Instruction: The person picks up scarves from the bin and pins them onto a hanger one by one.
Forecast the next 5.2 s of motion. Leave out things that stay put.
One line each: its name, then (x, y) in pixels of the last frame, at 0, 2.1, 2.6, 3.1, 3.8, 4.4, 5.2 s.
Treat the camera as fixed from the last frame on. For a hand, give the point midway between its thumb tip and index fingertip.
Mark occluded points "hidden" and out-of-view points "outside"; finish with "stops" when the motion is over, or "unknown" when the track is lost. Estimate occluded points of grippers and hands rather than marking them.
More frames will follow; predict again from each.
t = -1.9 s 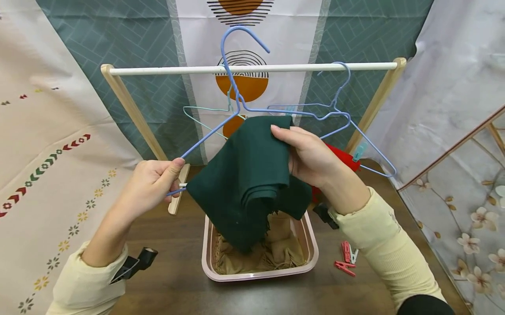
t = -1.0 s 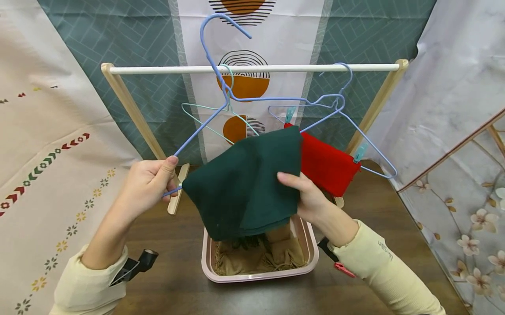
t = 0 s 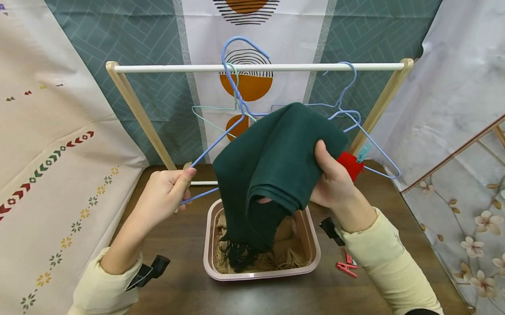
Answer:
blue wire hanger: (246, 116) (231, 108) (231, 102) (274, 118) (297, 153) (278, 141) (256, 121)
dark green scarf: (272, 171) hidden hidden (294, 200) (263, 193) (262, 201) (257, 195)
left hand: (189, 185) (174, 169) (172, 166) (197, 180) (210, 204) (209, 195) (189, 184)

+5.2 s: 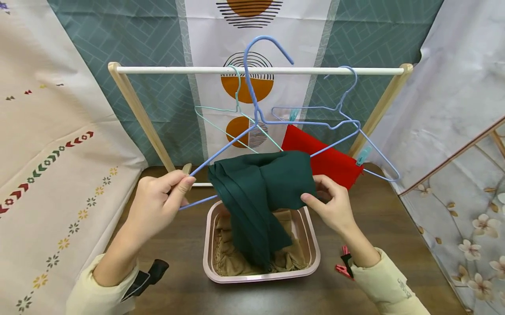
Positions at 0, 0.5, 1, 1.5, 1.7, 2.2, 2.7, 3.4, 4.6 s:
blue wire hanger: (260, 123) (266, 121) (263, 112) (260, 95) (261, 93) (258, 85) (266, 86) (269, 87) (263, 84)
dark green scarf: (259, 197) (261, 194) (267, 184) (262, 179) (262, 179) (275, 178) (288, 176) (290, 168) (254, 193)
left hand: (192, 186) (191, 174) (186, 167) (183, 155) (183, 153) (178, 150) (186, 149) (195, 152) (183, 148)
right hand: (303, 187) (315, 160) (345, 135) (300, 179) (305, 170) unknown

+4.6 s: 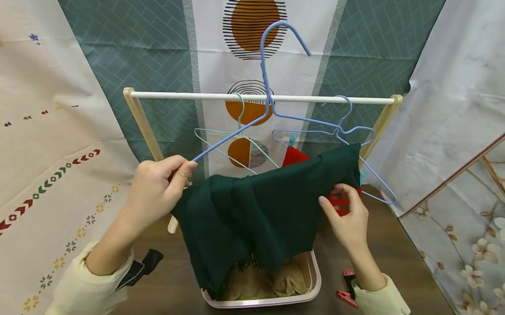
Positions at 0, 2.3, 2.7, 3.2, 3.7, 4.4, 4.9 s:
blue wire hanger: (270, 113) (256, 122) (276, 133) (284, 138) (272, 134) (266, 139) (267, 143)
dark green scarf: (256, 214) (268, 205) (272, 217) (263, 221) (266, 220) (269, 220) (266, 223)
left hand: (192, 169) (175, 176) (186, 179) (198, 183) (189, 180) (184, 184) (183, 185)
right hand: (322, 193) (366, 166) (279, 185) (264, 192) unknown

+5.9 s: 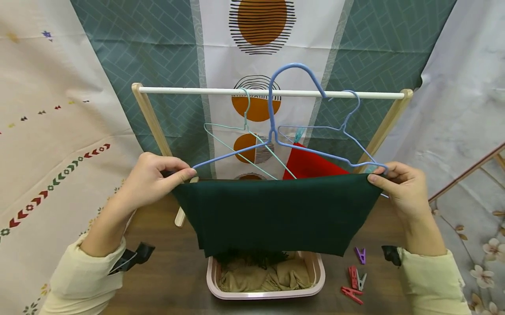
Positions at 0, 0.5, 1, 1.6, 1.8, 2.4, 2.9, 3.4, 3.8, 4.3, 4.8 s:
blue wire hanger: (273, 142) (273, 140) (276, 146) (279, 153) (279, 153) (282, 161) (277, 162) (273, 154) stops
dark green scarf: (275, 215) (268, 217) (268, 217) (274, 230) (276, 233) (278, 235) (277, 236) (269, 224) (269, 217) (268, 219) (268, 222)
left hand: (191, 176) (183, 175) (184, 180) (189, 185) (189, 185) (184, 189) (195, 197) (190, 187) (188, 182) stops
right hand: (371, 177) (368, 186) (365, 187) (353, 207) (353, 207) (357, 209) (352, 202) (374, 193) (376, 221) (371, 229) (363, 245)

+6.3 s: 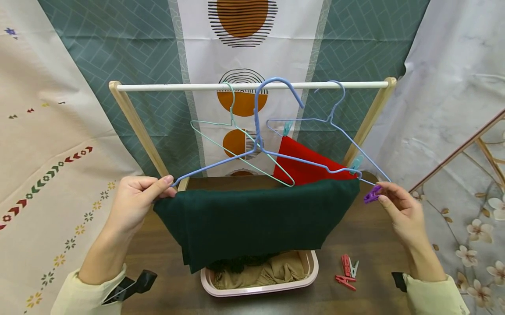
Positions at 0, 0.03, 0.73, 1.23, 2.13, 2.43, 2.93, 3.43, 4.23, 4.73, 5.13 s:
blue wire hanger: (259, 150) (259, 151) (263, 158) (263, 157) (264, 157) (265, 157) (263, 154) (263, 164) (260, 156) (256, 156) (256, 149)
purple clothespin: (372, 194) (372, 193) (354, 194) (344, 191) (352, 193) (349, 193) (349, 190) (347, 185) (350, 185) (350, 182) (344, 173)
left hand: (169, 184) (169, 184) (167, 192) (153, 195) (152, 192) (150, 190) (160, 188) (161, 193) (161, 190) (162, 188) (161, 185)
right hand: (376, 190) (377, 189) (366, 189) (356, 192) (349, 190) (346, 193) (347, 193) (346, 193) (376, 187) (368, 216) (353, 243)

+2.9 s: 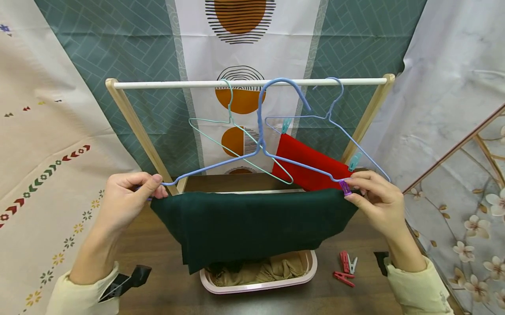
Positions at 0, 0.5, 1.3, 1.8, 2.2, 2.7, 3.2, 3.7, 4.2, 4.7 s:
purple clothespin: (345, 187) (339, 183) (348, 182) (347, 180) (341, 171) (341, 170) (338, 168) (338, 170) (339, 171) (343, 172)
pale gray clothespin: (352, 265) (352, 265) (352, 265) (352, 265) (352, 265) (352, 265) (354, 258) (366, 243) (345, 218) (261, 201)
right hand: (345, 190) (344, 190) (374, 184) (366, 213) (352, 240) (357, 260) (363, 257) (371, 238) (360, 214) (284, 198)

